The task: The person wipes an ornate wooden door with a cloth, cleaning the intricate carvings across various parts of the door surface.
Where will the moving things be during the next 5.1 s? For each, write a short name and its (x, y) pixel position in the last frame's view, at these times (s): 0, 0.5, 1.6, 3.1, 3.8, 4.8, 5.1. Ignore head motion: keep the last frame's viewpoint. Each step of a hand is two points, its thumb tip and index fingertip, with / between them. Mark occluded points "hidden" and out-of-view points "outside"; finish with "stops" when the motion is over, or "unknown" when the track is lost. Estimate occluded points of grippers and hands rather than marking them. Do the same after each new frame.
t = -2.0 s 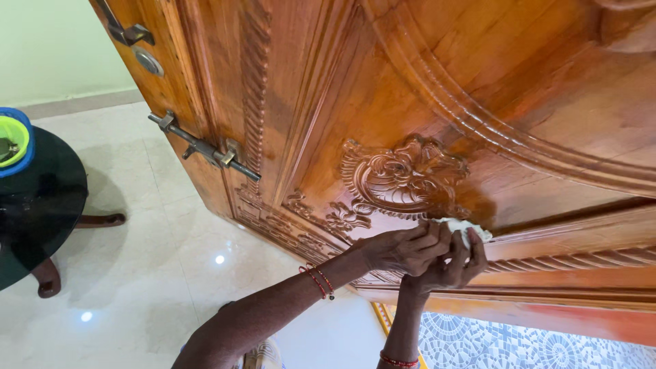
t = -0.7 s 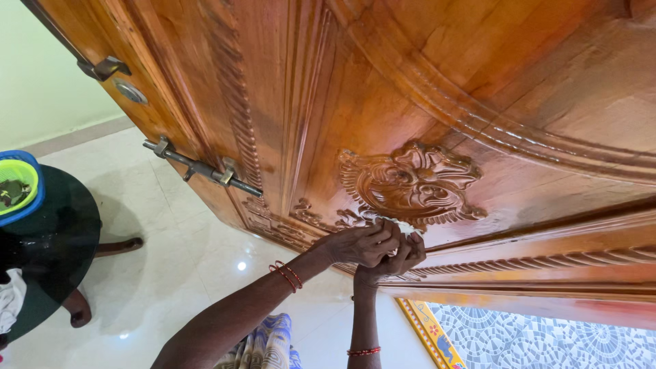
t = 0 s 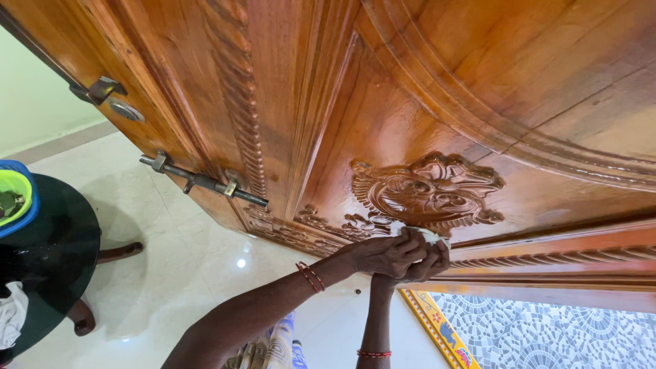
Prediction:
small white wiping cloth: (422, 235) (455, 239) (395, 234) (366, 220) (347, 211) (330, 194) (360, 207)
left hand: (401, 255)/(407, 246) (424, 246)/(431, 239) (394, 246)/(404, 242) (350, 238)/(355, 223) (331, 225)/(336, 210) (317, 211)/(322, 204) (338, 223)/(340, 217)
right hand: (413, 233)/(422, 242) (432, 233)/(446, 245) (397, 238)/(400, 238) (355, 231)/(370, 229) (337, 223)/(349, 219) (325, 209)/(332, 203) (341, 219)/(356, 215)

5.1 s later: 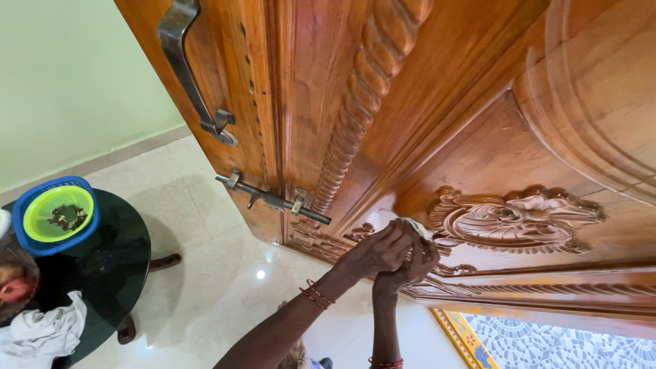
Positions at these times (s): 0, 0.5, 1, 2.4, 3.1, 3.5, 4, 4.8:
small white wiping cloth: (416, 229) (420, 234) (416, 235) (401, 226) (446, 178) (418, 181) (403, 173) (479, 185)
left hand: (395, 245)/(397, 238) (398, 244)/(401, 236) (406, 257)/(413, 247) (379, 242)/(388, 228) (403, 217)/(415, 189) (389, 203)/(397, 183) (381, 200)/(393, 182) (437, 214)/(450, 197)
right hand: (396, 240)/(412, 237) (405, 244)/(418, 241) (408, 250)/(418, 246) (394, 245)/(399, 230) (422, 199)/(429, 181) (399, 210)/(403, 186) (394, 204)/(399, 176) (449, 198)/(463, 189)

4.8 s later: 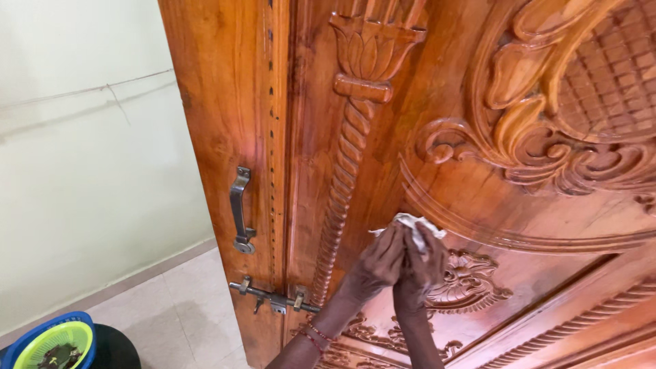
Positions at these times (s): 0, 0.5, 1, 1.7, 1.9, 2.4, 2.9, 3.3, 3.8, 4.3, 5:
small white wiping cloth: (416, 227) (432, 227) (499, 249) (485, 241) (520, 249) (521, 248) (544, 263) (511, 252) (430, 236) (407, 239) (432, 221)
left hand: (398, 249)/(401, 236) (416, 257)/(418, 243) (478, 267)/(478, 253) (464, 269)/(464, 251) (500, 271)/(504, 255) (499, 266)/(508, 254) (511, 282)/(513, 273) (483, 271)/(489, 259) (411, 251)/(420, 232) (394, 255)/(393, 244) (410, 246)/(409, 230)
right hand: (402, 238)/(407, 230) (424, 240)/(422, 232) (477, 258)/(493, 251) (470, 252)/(474, 242) (496, 259)/(508, 250) (500, 257)/(510, 249) (516, 267)/(527, 263) (489, 262)/(501, 255) (416, 244)/(419, 236) (399, 249)/(403, 241) (415, 235)/(426, 228)

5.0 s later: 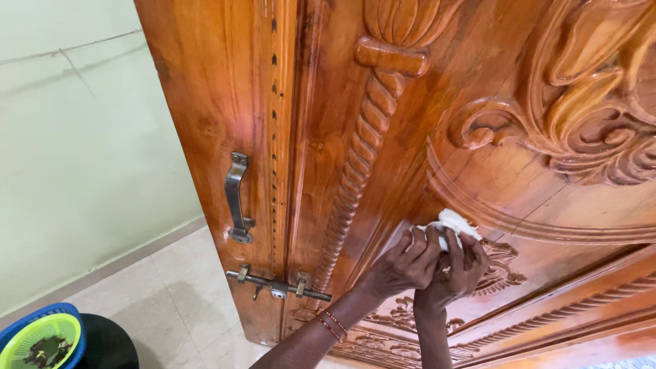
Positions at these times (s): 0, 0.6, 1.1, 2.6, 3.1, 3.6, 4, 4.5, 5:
small white wiping cloth: (452, 224) (455, 225) (454, 227) (450, 229) (468, 239) (474, 245) (470, 261) (432, 262) (432, 273)
left hand: (427, 252)/(425, 234) (427, 250)/(427, 234) (423, 256)/(424, 242) (437, 258)/(439, 244) (447, 268)/(454, 252) (450, 276)/(455, 262) (448, 286)/(452, 270) (421, 284)/(424, 267) (418, 290)/(422, 279)
right hand: (432, 240)/(446, 233) (434, 236)/(448, 228) (430, 240)/(444, 233) (439, 244)/(443, 238) (451, 254)/(464, 246) (457, 261)/(469, 254) (451, 269)/(468, 265) (421, 272)/(431, 265) (426, 280)/(429, 275)

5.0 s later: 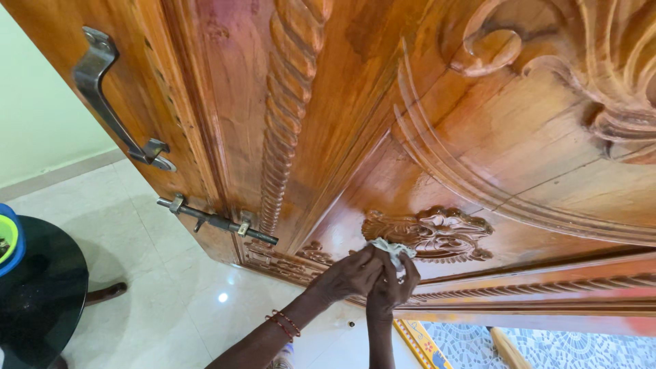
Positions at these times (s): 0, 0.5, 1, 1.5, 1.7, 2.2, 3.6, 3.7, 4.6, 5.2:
small white wiping cloth: (393, 251) (418, 259) (421, 261) (374, 247) (370, 227) (368, 241) (396, 261) (412, 259) (482, 257) (396, 257)
left hand: (372, 268)/(378, 256) (402, 274)/(407, 265) (402, 280)/(416, 272) (356, 264)/(372, 259) (348, 250)/(353, 234) (343, 257)/(353, 243) (373, 277)/(377, 272) (390, 277)/(392, 273) (438, 274)/(450, 275) (393, 260)/(414, 268)
right hand: (384, 258)/(389, 253) (409, 261)/(416, 260) (413, 271)/(416, 272) (359, 254)/(368, 254) (352, 235)/(364, 231) (352, 246)/(358, 243) (385, 270)/(388, 264) (398, 268)/(408, 266) (464, 258)/(477, 262) (374, 264)/(383, 267)

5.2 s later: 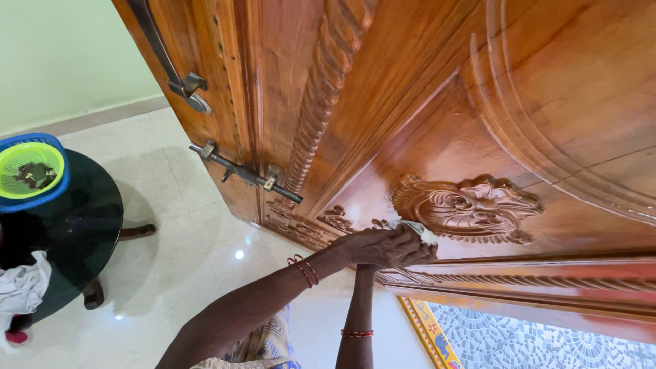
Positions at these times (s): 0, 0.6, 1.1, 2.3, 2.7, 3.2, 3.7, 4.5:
small white wiping cloth: (418, 232) (449, 219) (474, 228) (487, 188) (526, 200) (559, 233) (508, 200) (454, 168)
left hand: (416, 233)/(437, 243) (416, 234)/(427, 221) (432, 243)/(439, 236) (464, 208)/(471, 190) (485, 194)/(501, 184) (506, 226)/(514, 211) (478, 228)/(499, 204) (433, 194)/(447, 174)
right hand: (393, 237)/(403, 241) (430, 218)/(446, 223) (449, 221)/(477, 234) (477, 213)/(490, 200) (530, 215)/(548, 199) (540, 235)/(542, 235) (483, 213)/(498, 214) (442, 192)/(462, 186)

